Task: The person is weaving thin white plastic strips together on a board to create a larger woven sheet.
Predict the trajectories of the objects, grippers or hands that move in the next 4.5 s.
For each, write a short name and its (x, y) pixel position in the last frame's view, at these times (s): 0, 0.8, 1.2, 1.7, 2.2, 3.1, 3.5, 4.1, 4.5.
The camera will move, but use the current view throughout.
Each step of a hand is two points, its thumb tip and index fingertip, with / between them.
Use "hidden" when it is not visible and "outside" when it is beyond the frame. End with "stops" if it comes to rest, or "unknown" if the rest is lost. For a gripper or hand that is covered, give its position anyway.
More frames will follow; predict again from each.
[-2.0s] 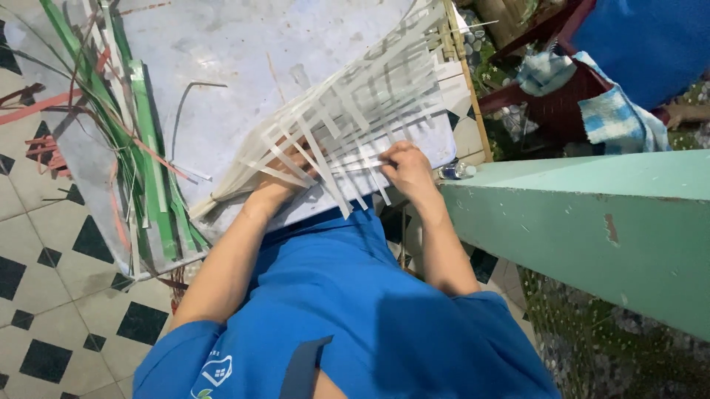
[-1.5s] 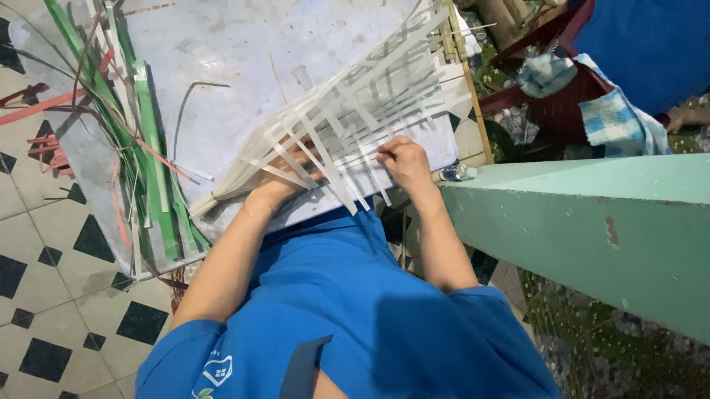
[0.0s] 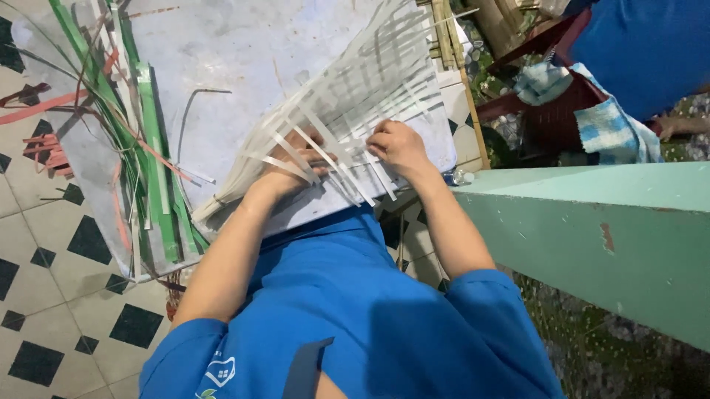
left hand: (330, 173)/(333, 160) (343, 162)/(338, 158) (340, 165)/(336, 153) stops
right hand: (367, 147)/(371, 144) (371, 150)/(373, 143) (366, 146)/(366, 139) (362, 153)/(370, 149) (360, 148)/(372, 146) (359, 150)/(362, 142) (367, 142)/(366, 139) (377, 142)/(380, 128) (379, 147)/(376, 144)

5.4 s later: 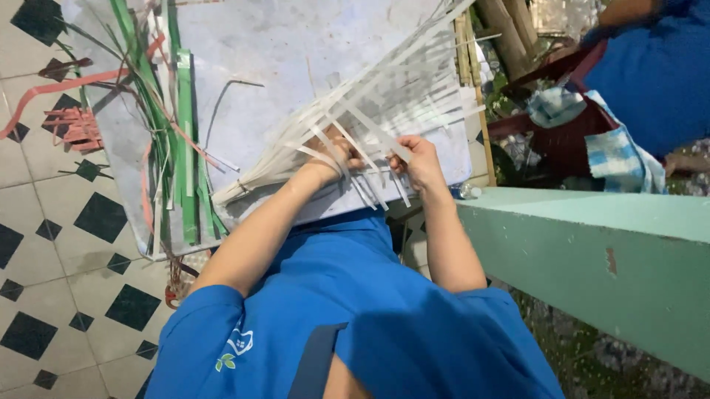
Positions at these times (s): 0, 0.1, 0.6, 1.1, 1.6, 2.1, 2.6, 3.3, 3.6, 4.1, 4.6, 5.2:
right hand: (397, 148)/(395, 141) (399, 148)/(395, 142) (386, 159)/(387, 146) (391, 163)/(395, 152) (385, 156)/(389, 161) (377, 159)/(378, 158) (417, 165)/(413, 155) (412, 165)/(409, 153) (417, 166)/(412, 158) (406, 169)/(407, 159) (401, 157)/(399, 148) (404, 171)/(405, 164)

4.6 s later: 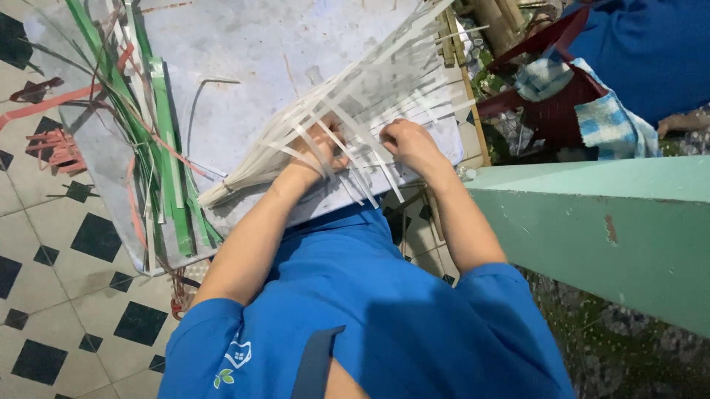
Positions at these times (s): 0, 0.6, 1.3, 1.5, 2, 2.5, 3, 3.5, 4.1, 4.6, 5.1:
left hand: (348, 161)/(342, 145) (349, 164)/(342, 147) (352, 168)/(344, 142) (342, 165)/(341, 145) (352, 163)/(342, 144) (355, 164)/(342, 147) (354, 163)/(343, 144) (354, 165)/(343, 148) (352, 167)/(340, 145) (351, 164)/(343, 147) (337, 144)/(339, 138)
right hand: (388, 145)/(385, 137) (392, 159)/(392, 152) (388, 149)/(389, 140) (384, 149)/(386, 139) (385, 151)/(386, 137) (386, 153)/(386, 140) (386, 141)/(387, 142) (384, 141)/(387, 142) (392, 134)/(388, 136) (391, 162)/(392, 153) (385, 149)/(388, 144)

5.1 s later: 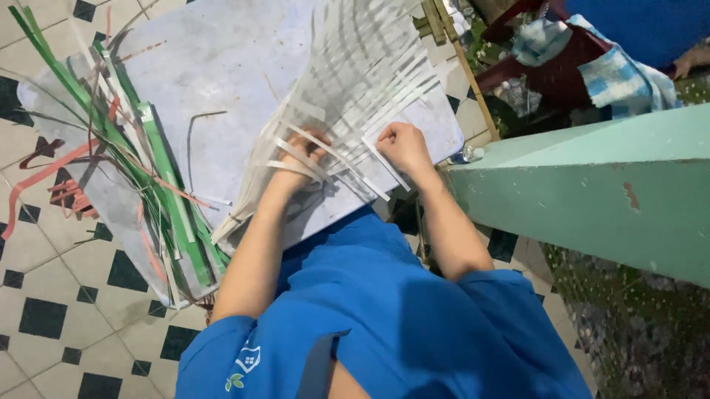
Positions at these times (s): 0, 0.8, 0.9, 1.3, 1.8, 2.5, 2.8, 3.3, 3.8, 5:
fan-shaped woven sheet of white plastic strips: (333, 102) (345, 121) (347, 119) (349, 118) (347, 119) (344, 106) stops
left hand: (327, 152)/(328, 145) (321, 196)/(334, 179) (323, 196)/(333, 182) (344, 180)/(328, 182) (336, 189)/(344, 164) (343, 181)/(344, 182) (358, 162)/(354, 149) (349, 168)/(357, 153) (350, 173)/(360, 157) (342, 170)/(343, 138)
right hand: (377, 150)/(380, 144) (378, 145)/(383, 140) (380, 147)/(382, 141) (380, 147)/(382, 140) (380, 140)/(385, 136) (385, 139)/(382, 140) (380, 139)/(380, 136) (404, 133)/(406, 124) (394, 143)/(396, 136) (376, 155)/(377, 142)

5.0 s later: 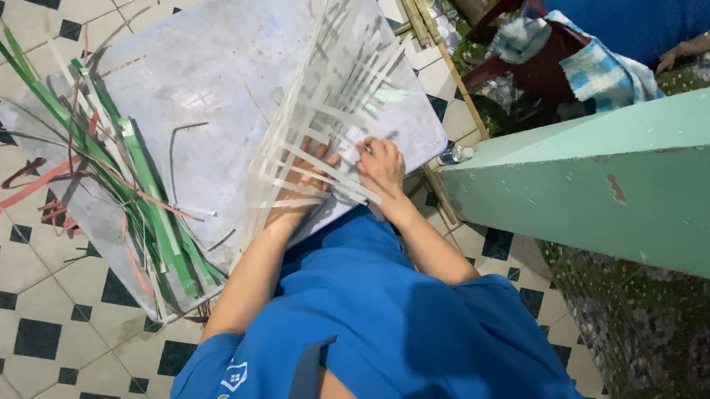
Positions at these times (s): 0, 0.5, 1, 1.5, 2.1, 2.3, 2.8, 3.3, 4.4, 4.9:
fan-shaped woven sheet of white plastic strips: (316, 111) (307, 112) (301, 108) (295, 115) (298, 128) (289, 128) (284, 127) (275, 124) (291, 133) (285, 127)
left hand: (321, 177)/(320, 144) (319, 170)/(328, 163) (321, 168)/(318, 151) (311, 168)/(312, 150) (240, 341)/(247, 333) (254, 357)/(265, 358) (245, 352)/(264, 354) (294, 350)/(307, 350) (200, 347)/(200, 358) (216, 189)/(197, 162)
right hand: (357, 158)/(357, 145) (350, 167)/(347, 142) (354, 162)/(347, 146) (329, 161)/(325, 134) (313, 186)/(299, 151) (311, 186)/(297, 160) (307, 187)/(295, 165) (304, 190)/(290, 171) (340, 172)/(332, 148) (371, 153)/(363, 135)

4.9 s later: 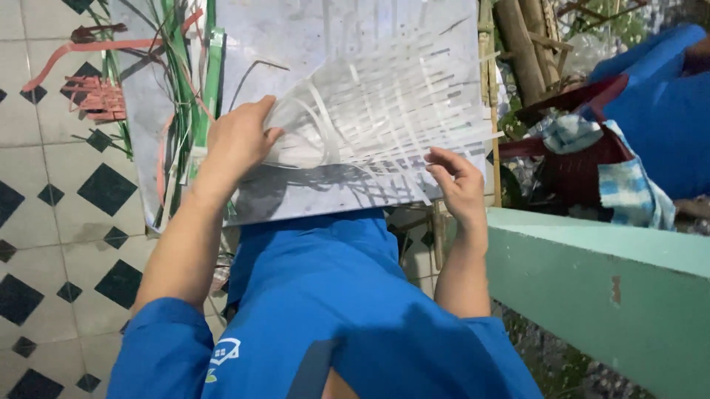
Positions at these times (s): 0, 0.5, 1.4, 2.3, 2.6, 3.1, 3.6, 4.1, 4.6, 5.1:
fan-shaped woven sheet of white plastic strips: (366, 111) (360, 120) (347, 118) (350, 111) (350, 110) (349, 108) (355, 113) (343, 115) (348, 107) (337, 103)
left hand: (275, 135)/(271, 103) (264, 115)/(271, 105) (278, 169)/(281, 156) (283, 164)/(289, 145) (281, 163)/(286, 146) (286, 166)/(287, 145) (216, 139)/(207, 122) (208, 153)/(207, 134) (203, 149)/(199, 120) (338, 148)/(336, 150)
right hand: (428, 169)/(428, 150) (364, 146)/(367, 139) (354, 140)/(356, 122) (335, 132)/(334, 129) (341, 132)/(346, 139) (349, 122)/(352, 132) (359, 133)/(359, 138) (407, 124)/(409, 124) (410, 195)/(415, 174) (385, 175)/(381, 167)

